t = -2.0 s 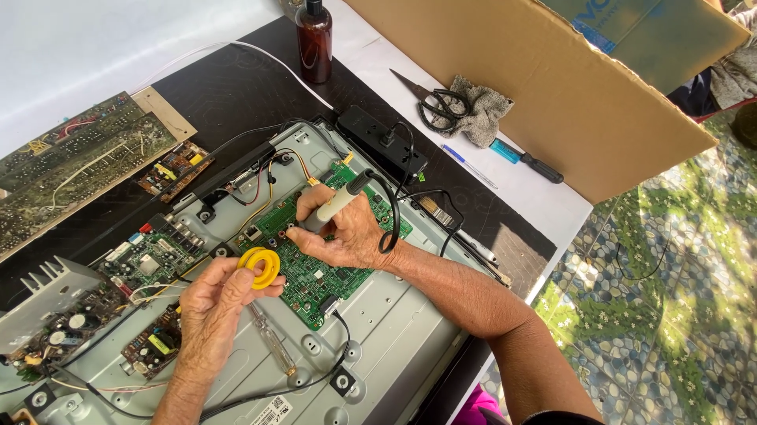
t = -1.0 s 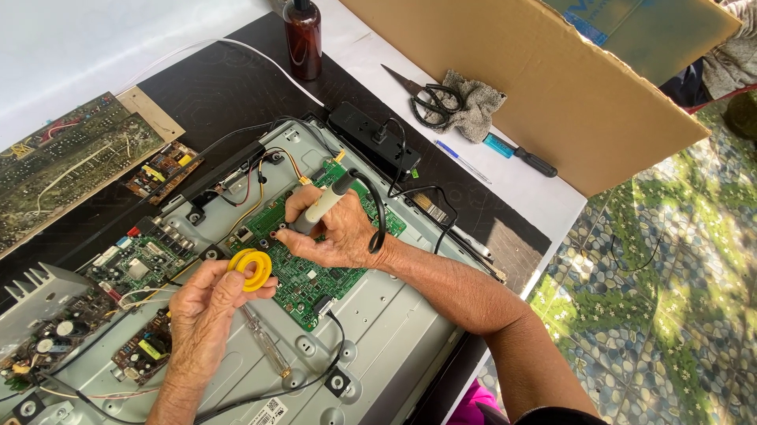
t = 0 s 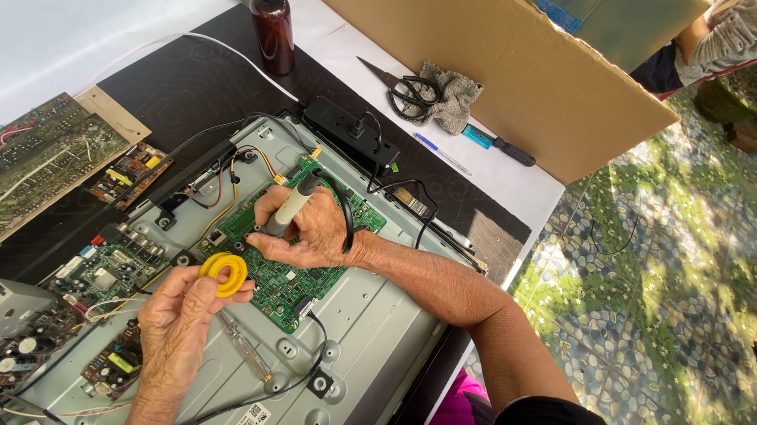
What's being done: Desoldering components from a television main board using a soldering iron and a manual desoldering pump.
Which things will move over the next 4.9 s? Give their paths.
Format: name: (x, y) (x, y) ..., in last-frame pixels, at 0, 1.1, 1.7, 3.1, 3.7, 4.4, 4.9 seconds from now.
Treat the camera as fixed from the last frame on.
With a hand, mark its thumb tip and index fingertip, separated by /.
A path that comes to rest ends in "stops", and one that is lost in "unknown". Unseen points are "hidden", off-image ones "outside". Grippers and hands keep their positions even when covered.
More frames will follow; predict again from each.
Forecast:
white and gray soldering iron: (291, 207) (291, 207) (285, 209) (315, 206) (308, 219) (306, 218) (297, 220)
small yellow spool: (224, 274) (223, 274) (209, 280) (218, 274) (222, 270) (213, 269) (199, 273)

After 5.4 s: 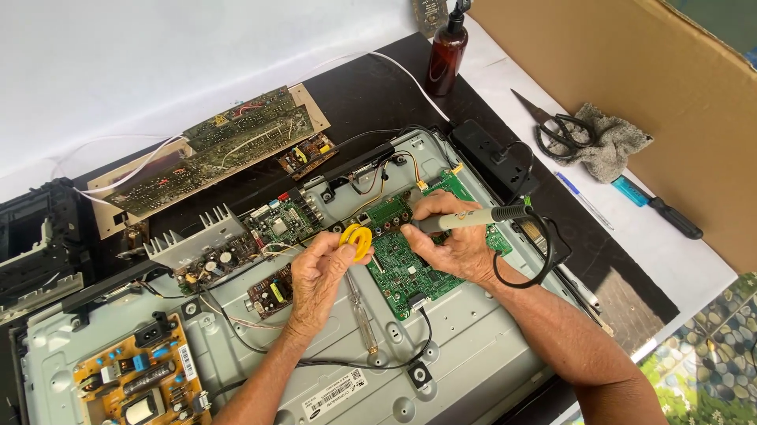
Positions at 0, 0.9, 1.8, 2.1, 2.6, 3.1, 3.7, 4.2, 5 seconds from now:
white and gray soldering iron: (465, 220) (453, 227) (451, 228) (452, 228) (452, 230) stops
right hand: (399, 223)/(413, 216) (391, 231)/(404, 223) stops

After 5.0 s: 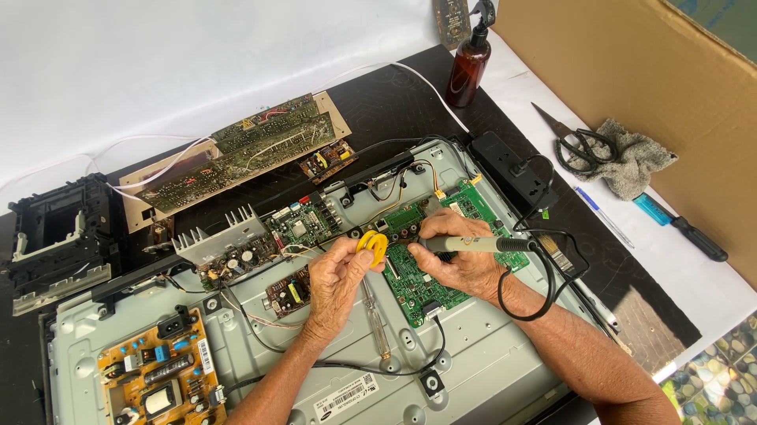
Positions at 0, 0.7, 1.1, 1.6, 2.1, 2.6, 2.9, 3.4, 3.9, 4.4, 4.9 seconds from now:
left hand: (371, 248)/(379, 248) (371, 248)/(378, 247) (371, 248)/(378, 247) (372, 247)/(378, 248) (372, 248)/(378, 248) (362, 246)/(366, 250) (364, 246)/(368, 251) (362, 246)/(367, 250) (353, 242)/(366, 247) (358, 243)/(367, 252) (369, 253)/(365, 248)

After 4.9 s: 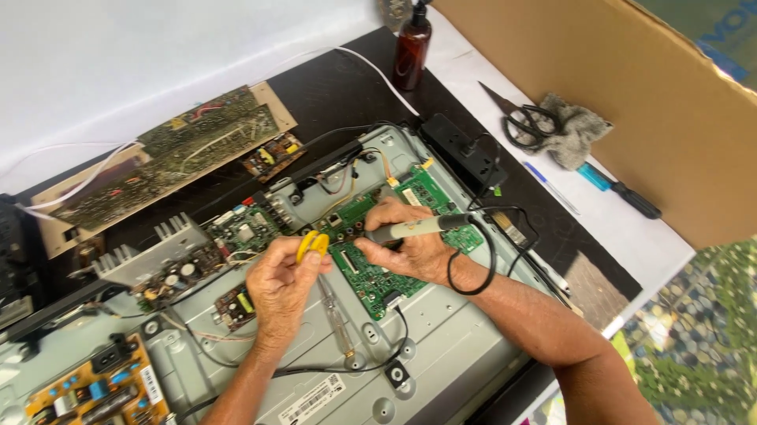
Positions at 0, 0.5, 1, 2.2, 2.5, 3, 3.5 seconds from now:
white and gray soldering iron: (415, 228) (404, 231) (445, 210) (366, 269) (370, 266) (374, 267) (388, 273)
small yellow spool: (313, 247) (313, 249) (322, 253) (296, 261) (316, 266) (329, 271) (332, 290)
left hand: (310, 251)/(306, 246) (321, 261)/(305, 242) (327, 270)/(315, 253) (284, 275)/(305, 246) (309, 287)/(323, 254) (319, 288)/(322, 274) (321, 306)/(330, 294)
right hand: (348, 239)/(361, 227) (349, 241)/(365, 231) (390, 220)/(395, 225) (345, 257)/(342, 245) (353, 249)/(353, 246) (357, 257)/(357, 250) (365, 285)/(365, 272)

